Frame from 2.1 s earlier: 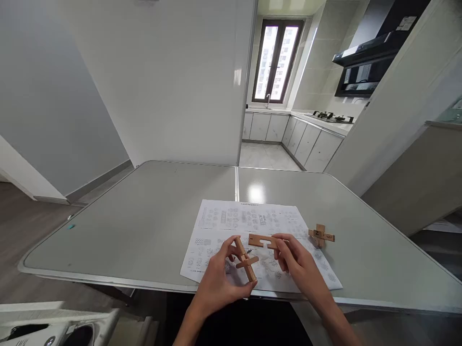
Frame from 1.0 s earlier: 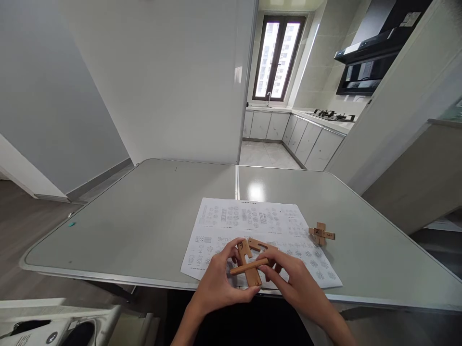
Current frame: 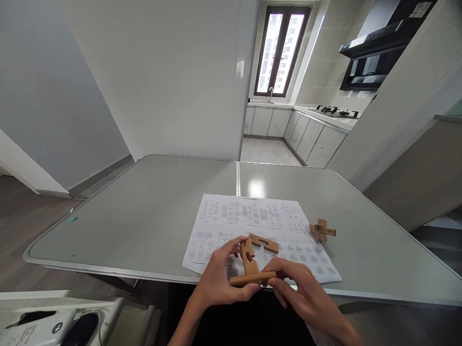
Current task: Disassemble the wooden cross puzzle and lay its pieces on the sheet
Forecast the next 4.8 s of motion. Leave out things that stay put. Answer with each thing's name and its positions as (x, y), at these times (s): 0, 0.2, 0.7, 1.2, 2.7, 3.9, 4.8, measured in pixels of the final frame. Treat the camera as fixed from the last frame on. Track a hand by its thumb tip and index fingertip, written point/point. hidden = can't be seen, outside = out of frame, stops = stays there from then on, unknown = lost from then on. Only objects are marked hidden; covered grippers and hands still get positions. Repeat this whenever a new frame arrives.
brown notched wooden slat: (264, 243) (264, 243) (264, 243) (264, 243) (264, 243) (258, 248) (221, 204)
brown notched wooden slat: (249, 260) (250, 261) (240, 259) (240, 263) (241, 241) (247, 249) hidden
brown wooden slat with oval slot: (253, 278) (254, 279) (259, 264) (264, 268) (278, 239) (268, 250) (226, 204)
left hand: (254, 289)/(248, 238) (253, 287)/(250, 239) (248, 259)/(256, 254) (248, 260)/(253, 262) (239, 243)/(236, 256) (256, 261)/(248, 234) (233, 210)/(228, 202)
right hand: (268, 276)/(265, 288) (268, 278)/(264, 290) (275, 260)/(265, 265) (270, 266)/(258, 259) (284, 241)/(281, 237) (277, 247)/(270, 241) (279, 245)/(272, 241)

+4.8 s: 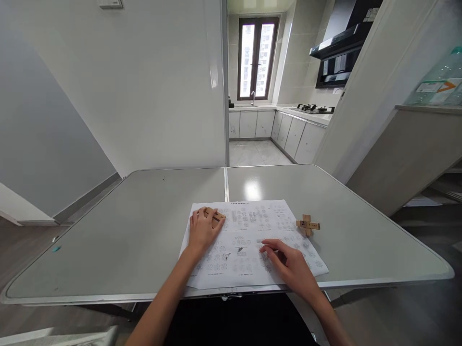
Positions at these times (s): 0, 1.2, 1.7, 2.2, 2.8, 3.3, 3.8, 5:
pale wooden cross puzzle key piece: (308, 225) (298, 223) (261, 245) (259, 240) (262, 245) (264, 245) (263, 245) (265, 251)
pale notched wooden puzzle block: hidden hidden hidden (260, 240) (263, 245) (264, 245) (264, 247) (264, 253)
left hand: (222, 219)/(218, 210) (217, 216)/(211, 206) (266, 266)/(264, 223) (267, 257)/(264, 228) (269, 263)/(268, 234) (271, 266)/(271, 232) (272, 268)/(272, 238) (271, 276)/(273, 244)
right hand: (267, 248)/(261, 245) (287, 230)/(292, 221) (268, 250)/(267, 252) (270, 249)/(265, 239) (272, 246)/(267, 243) (270, 249)/(259, 241) (271, 250)/(264, 256) (271, 255)/(268, 258)

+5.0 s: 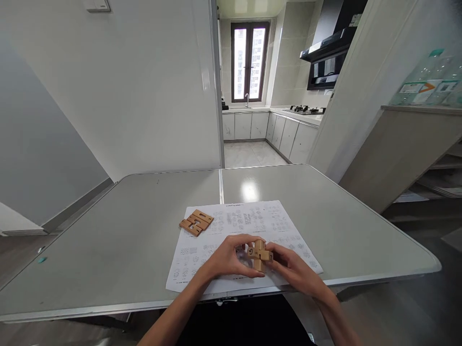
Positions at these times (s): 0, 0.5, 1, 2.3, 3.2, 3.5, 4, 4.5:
pale notched wooden puzzle block: (258, 256) (259, 253) (259, 253) (260, 249) (258, 247) (249, 235) (229, 224) (224, 224)
pale notched wooden puzzle block: hidden hidden hidden (265, 245) (263, 245) (259, 248) (258, 251) (257, 252)
left hand: (266, 279)/(267, 246) (266, 278)/(267, 245) (267, 275)/(267, 246) (265, 269)/(264, 232) (267, 268)/(264, 244) (258, 250)/(255, 231) (236, 230)/(229, 216) (231, 229)/(222, 220)

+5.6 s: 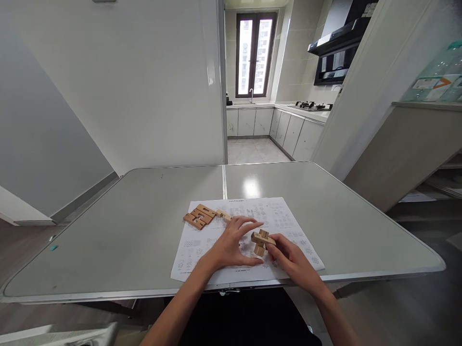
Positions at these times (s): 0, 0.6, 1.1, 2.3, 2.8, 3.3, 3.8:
pale wooden cross puzzle key piece: (263, 239) (262, 242) (263, 244) (263, 241) (249, 221) (234, 225) (233, 225)
pale notched wooden puzzle block: (261, 244) (260, 247) (254, 239) (227, 225) (224, 227) stops
left hand: (263, 264)/(267, 225) (265, 266)/(266, 235) (259, 255)/(258, 229) (240, 229)/(231, 216) (237, 233)/(227, 218) (213, 242)/(207, 225) (186, 242)/(184, 233)
right hand: (268, 244)/(266, 246) (267, 245)/(264, 249) (272, 244)/(270, 259) (269, 242)/(266, 250) (253, 222)/(252, 225) (236, 227)/(238, 229) (258, 246)/(255, 242)

